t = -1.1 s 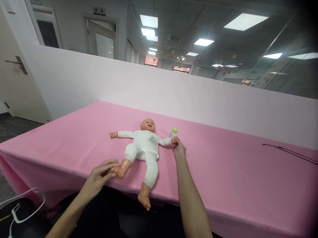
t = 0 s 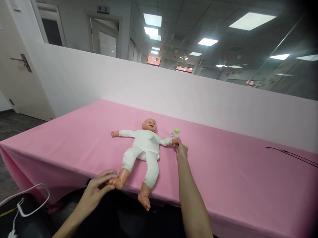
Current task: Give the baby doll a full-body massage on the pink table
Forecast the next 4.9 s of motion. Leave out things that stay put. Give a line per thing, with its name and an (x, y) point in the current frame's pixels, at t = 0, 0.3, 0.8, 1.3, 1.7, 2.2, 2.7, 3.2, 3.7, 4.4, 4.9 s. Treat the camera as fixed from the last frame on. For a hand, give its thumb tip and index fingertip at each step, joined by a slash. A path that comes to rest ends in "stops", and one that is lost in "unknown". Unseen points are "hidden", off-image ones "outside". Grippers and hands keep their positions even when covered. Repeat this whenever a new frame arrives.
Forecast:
left hand: (115, 182)/(117, 176) (121, 167)/(122, 162) (129, 154)/(130, 149) (128, 159)/(129, 153) (136, 148)/(137, 143) (123, 167)/(124, 162) (131, 150)/(132, 145) (127, 164)/(129, 159) (125, 156)/(126, 150) (139, 139)/(140, 139) (124, 191)/(127, 186)
right hand: (175, 136)/(177, 140) (173, 132)/(173, 134) (171, 132)/(170, 136) (168, 132)/(167, 135) (168, 132)/(167, 135) (173, 131)/(172, 134) (169, 132)/(168, 134) (169, 132)/(168, 133) (173, 133)/(172, 137) (157, 136)/(156, 137) (178, 140)/(177, 143)

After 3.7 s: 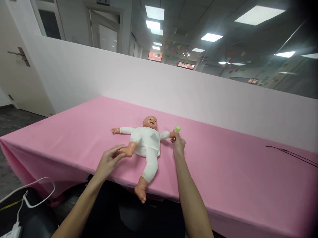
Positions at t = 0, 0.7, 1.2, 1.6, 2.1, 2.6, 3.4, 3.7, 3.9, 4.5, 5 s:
left hand: (126, 153)/(127, 147) (140, 136)/(141, 136) (125, 187)/(128, 182) (125, 180)/(128, 178) (123, 134)/(124, 130) (123, 132)/(119, 132) (146, 129)/(144, 126) (143, 128)/(142, 125) (130, 121)/(129, 122) (144, 130)/(143, 127) (127, 120)/(126, 123)
right hand: (174, 131)/(172, 134) (158, 133)/(157, 135) (178, 137)/(178, 141) unknown

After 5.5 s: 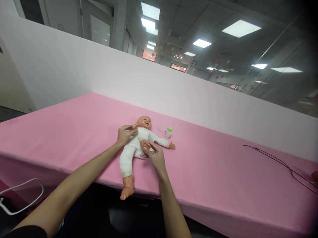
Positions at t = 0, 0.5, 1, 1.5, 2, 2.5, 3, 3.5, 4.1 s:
left hand: (136, 129)/(135, 126) (122, 119)/(121, 122) (129, 123)/(129, 124) (131, 124)/(130, 123) (121, 119)/(121, 121) (137, 131)/(137, 128) (118, 119)/(118, 120) (138, 132)/(138, 129) (114, 122)/(112, 121)
right hand: (143, 146)/(143, 140) (153, 171)/(153, 161) (150, 152)/(150, 146) (152, 155)/(153, 149) (156, 165)/(157, 157) (150, 143)/(150, 139) (156, 176)/(157, 167) (147, 140)/(148, 137) (146, 196)/(148, 187)

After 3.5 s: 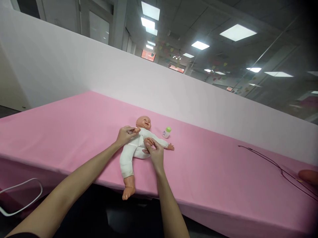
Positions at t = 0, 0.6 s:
left hand: (138, 133)/(138, 130) (113, 122)/(111, 121)
right hand: (148, 141)/(148, 138) (146, 197)/(147, 188)

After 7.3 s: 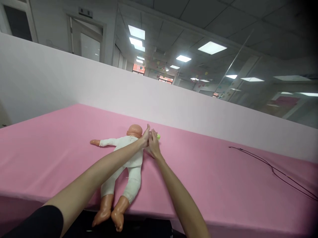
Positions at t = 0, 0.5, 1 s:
right hand: (150, 132)/(151, 127) (121, 134)/(134, 118) (123, 133)/(130, 122)

